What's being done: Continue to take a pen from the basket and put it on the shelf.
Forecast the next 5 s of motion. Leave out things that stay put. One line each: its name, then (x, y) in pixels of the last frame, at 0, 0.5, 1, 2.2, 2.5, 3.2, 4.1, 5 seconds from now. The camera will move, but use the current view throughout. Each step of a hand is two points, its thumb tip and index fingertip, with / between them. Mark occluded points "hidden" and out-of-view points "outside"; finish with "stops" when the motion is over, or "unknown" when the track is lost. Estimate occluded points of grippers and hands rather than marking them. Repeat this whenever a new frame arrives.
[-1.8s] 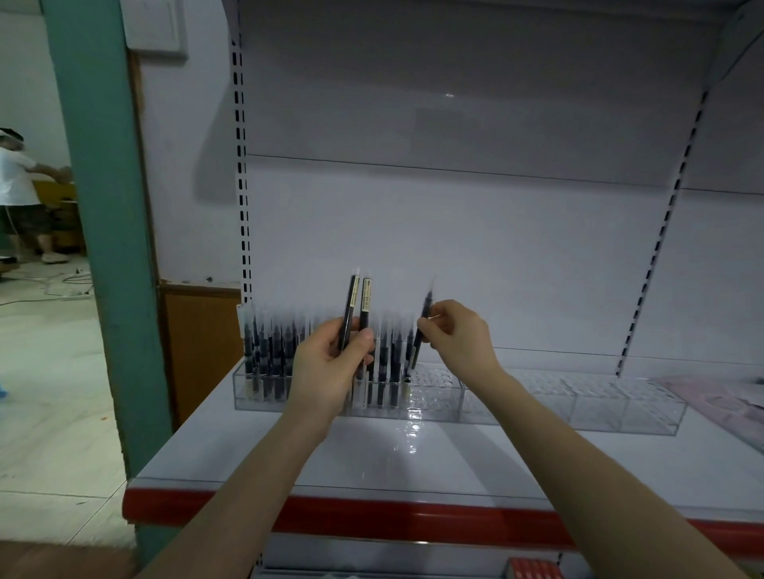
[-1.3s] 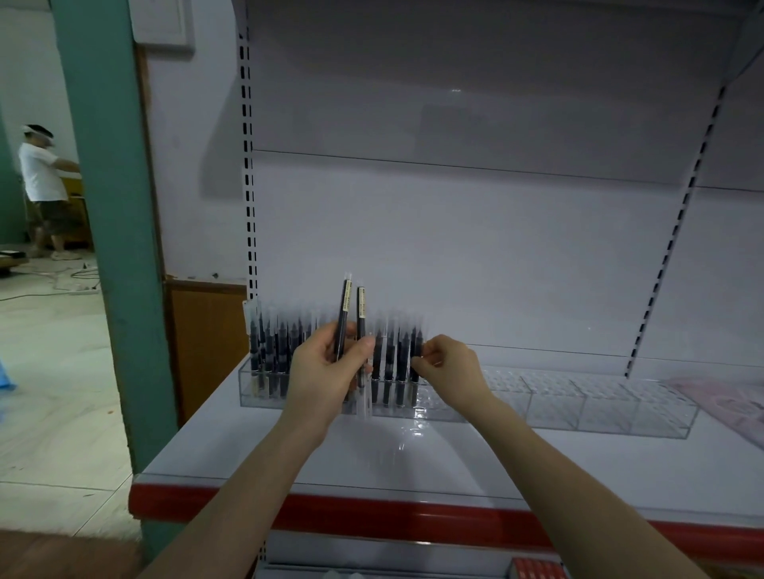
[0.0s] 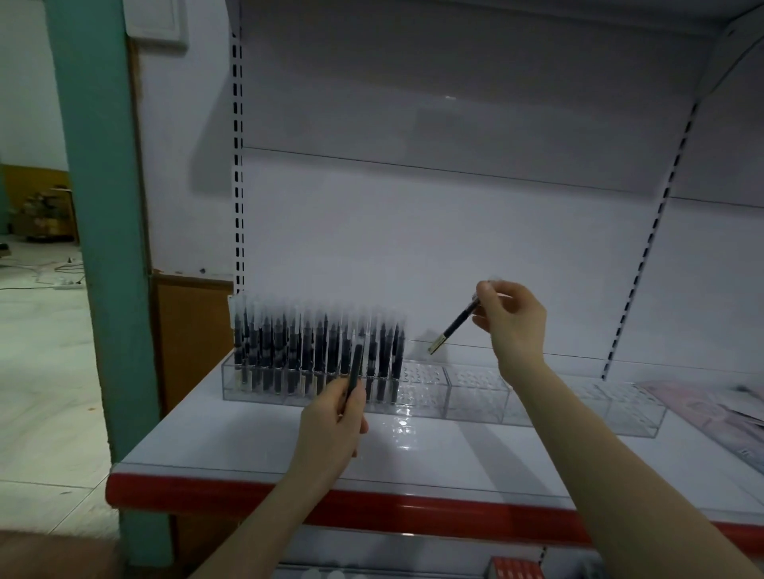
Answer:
black pen with clear cap: (461, 319) (416, 327) (413, 344) hidden hidden hidden hidden hidden
black pen with clear cap: (355, 370) (349, 371) (350, 369) (431, 319) (420, 327) (412, 345) hidden hidden
left hand: (360, 384)/(366, 404) (357, 386)/(362, 403) (358, 386)/(365, 399) (404, 446)/(394, 448) (403, 445)/(394, 448) (405, 445)/(397, 448) (400, 435)/(394, 422) outside
right hand: (485, 283)/(484, 285) (417, 291)/(418, 291) (416, 311)/(425, 301) (429, 320)/(429, 318) (418, 323)/(420, 325) (413, 347)/(420, 358) (436, 338)/(433, 337) outside

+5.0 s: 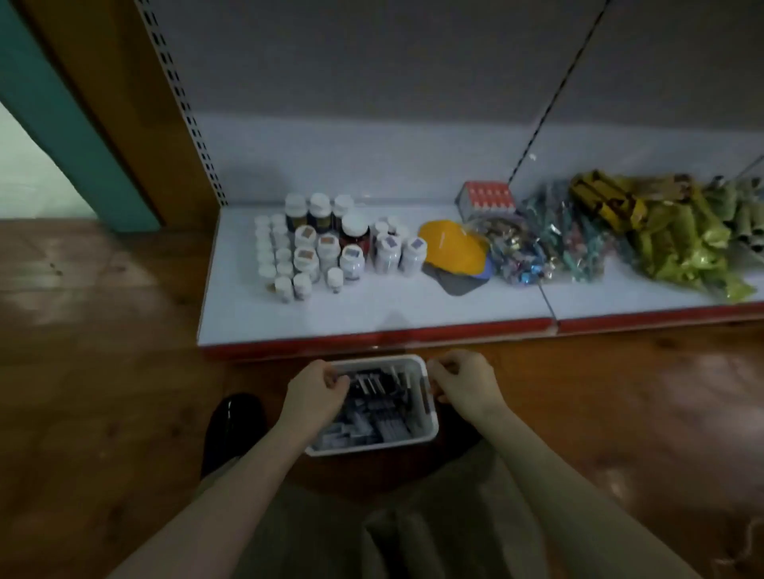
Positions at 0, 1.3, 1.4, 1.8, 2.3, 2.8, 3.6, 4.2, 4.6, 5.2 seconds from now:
black pen with clear cap: hidden (403, 320) (406, 280) outside outside outside outside hidden hidden hidden
bunch of black pens: hidden (352, 325) (355, 268) outside outside outside outside hidden outside outside
left hand: (348, 372)/(347, 376) (374, 312)/(370, 310) (388, 252)/(380, 243) outside outside unknown
right hand: (430, 359)/(432, 376) (397, 337)/(392, 337) (400, 298)/(392, 291) outside unknown

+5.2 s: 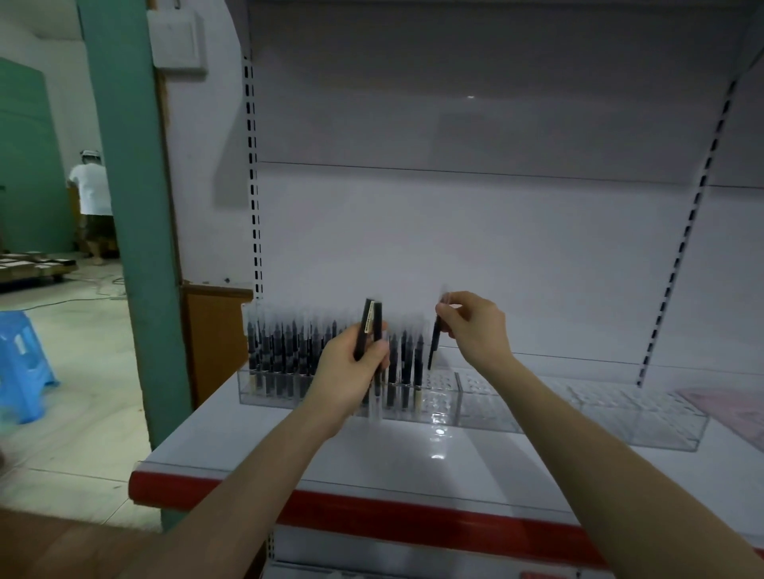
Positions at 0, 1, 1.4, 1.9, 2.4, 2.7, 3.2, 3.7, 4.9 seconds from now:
black pen with clear cap: (377, 346) (400, 349) (463, 334) (440, 335) (434, 356) (433, 359) hidden hidden hidden
black pen with clear cap: hidden (352, 322) (374, 330) (384, 356) (377, 372) (378, 373) (400, 348) (438, 371) (436, 364)
left hand: (382, 337)/(393, 323) (374, 318)/(362, 307) (395, 317)/(394, 324) (388, 334)/(396, 326) (382, 345)/(378, 335) (383, 347)/(371, 325) (384, 325)/(365, 309) (427, 404)/(418, 383) (407, 486)/(396, 456)
right hand: (442, 302)/(438, 302) (429, 384)/(431, 385) (497, 316)/(491, 321) (443, 298)/(444, 299) (433, 325)/(436, 325) (433, 334)/(437, 336) (450, 357)/(446, 379) (470, 353)/(461, 357) (438, 342)/(439, 339)

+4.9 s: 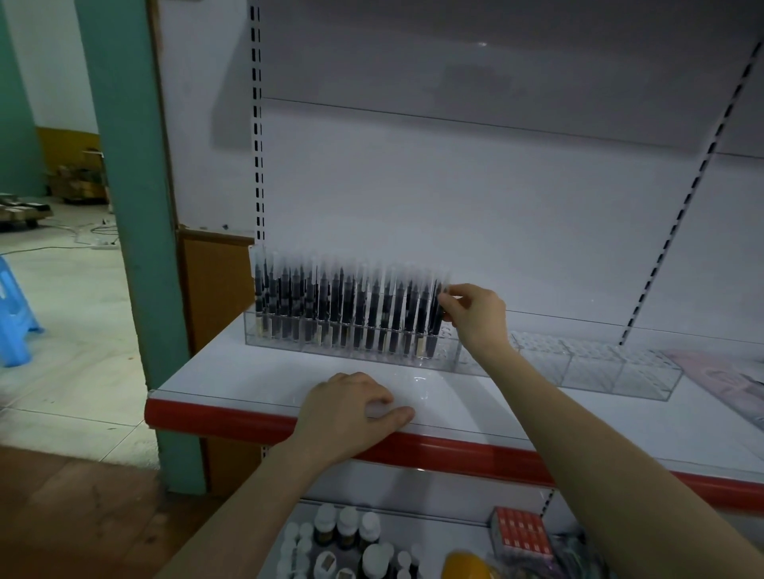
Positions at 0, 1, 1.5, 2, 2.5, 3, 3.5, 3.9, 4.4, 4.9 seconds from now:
black pen with clear cap: hidden hidden hidden hidden hidden outside (474, 428) (462, 311) (479, 293) (455, 280)
bunch of black pens: hidden hidden hidden hidden outside (389, 577) (390, 329) (398, 286) (384, 283) (362, 277)
black pen with clear cap: hidden hidden hidden hidden hidden hidden hidden hidden (406, 270) (390, 273)
left hand: (413, 415)/(398, 395) outside outside outside outside outside (411, 364)/(395, 364) (413, 313)/(402, 320) (403, 308)/(399, 312) (382, 300)/(380, 315)
right hand: (443, 292)/(443, 290) outside outside outside outside outside (555, 440)/(480, 413) (489, 293)/(483, 296) (491, 269)/(501, 258) (461, 259)/(462, 251)

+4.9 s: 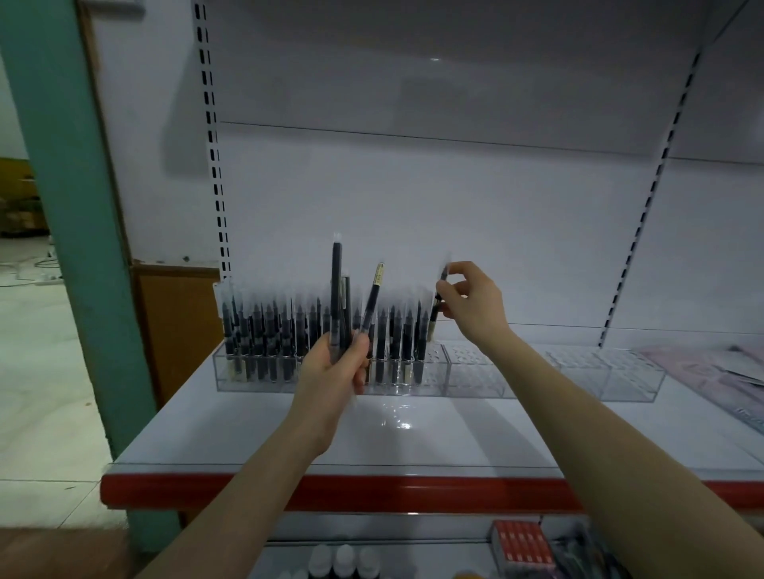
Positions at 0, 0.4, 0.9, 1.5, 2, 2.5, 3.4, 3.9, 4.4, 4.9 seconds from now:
black pen with clear cap: (438, 301) (435, 315) (431, 326) hidden hidden hidden hidden hidden hidden hidden
bunch of black pens: (341, 310) (346, 312) (344, 325) (353, 320) (366, 311) (378, 333) (355, 327) (360, 333) (362, 332) (367, 332)
black pen with clear cap: (371, 303) (381, 305) (395, 304) (415, 312) (419, 340) (454, 302) (435, 335) hidden hidden hidden
black pen with clear cap: hidden hidden hidden hidden hidden hidden (387, 347) (404, 359) (448, 321) (453, 310)
left hand: (366, 333)/(365, 350) (372, 336)/(370, 352) (377, 349)/(377, 350) (389, 342)/(391, 349) (395, 328)/(407, 342) (388, 364)/(397, 361) (376, 360)/(382, 351) (388, 354)/(396, 355) (379, 349)/(392, 359) (362, 343)/(381, 361)
right hand: (443, 280)/(442, 271) (437, 299)/(437, 290) (433, 315)/(434, 307) (430, 309)/(423, 299) (428, 333)/(424, 327) (461, 294)/(458, 287) (441, 326)/(449, 315) (429, 340)/(416, 330) (446, 331)/(442, 323) (458, 298)/(458, 291)

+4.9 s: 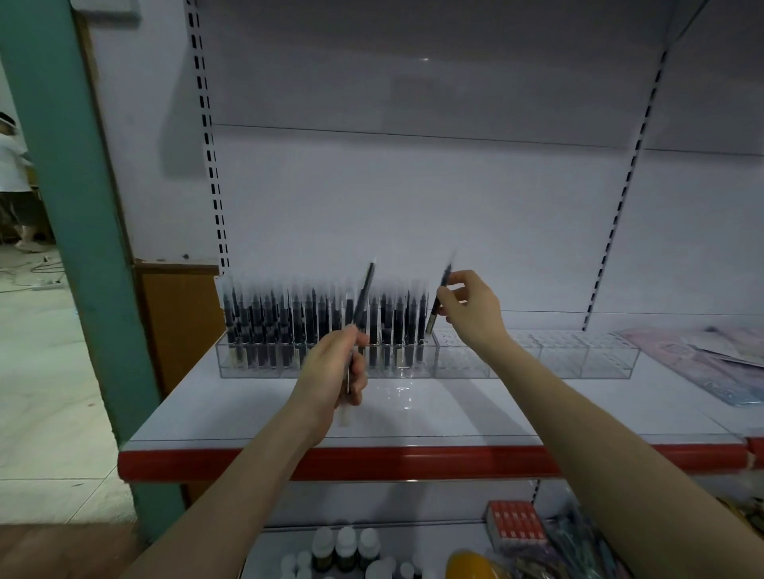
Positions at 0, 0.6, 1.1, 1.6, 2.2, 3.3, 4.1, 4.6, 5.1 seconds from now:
black pen with clear cap: (439, 296) (427, 322) hidden hidden hidden hidden hidden hidden hidden
black pen with clear cap: hidden (363, 322) (370, 322) (421, 314) (464, 287) (447, 320) stops
black pen with clear cap: hidden (338, 337) (342, 340) (375, 341) (384, 334) (382, 346) (456, 317) (453, 304) (451, 319)
left hand: (354, 326)/(372, 343) (357, 344)/(359, 332) (361, 344)/(366, 338) (376, 332)/(399, 344) (384, 320)/(388, 312) (362, 319)/(353, 295) (442, 400)/(429, 362) (449, 429)/(427, 418) (449, 429)/(429, 417)
right hand: (443, 285)/(444, 279) (427, 316)/(430, 313) (433, 300)/(428, 294) (426, 318)/(424, 310) (470, 277)/(469, 271) (448, 310)/(450, 310) (478, 293)/(476, 295) (457, 282)/(459, 277) (450, 306)/(453, 304)

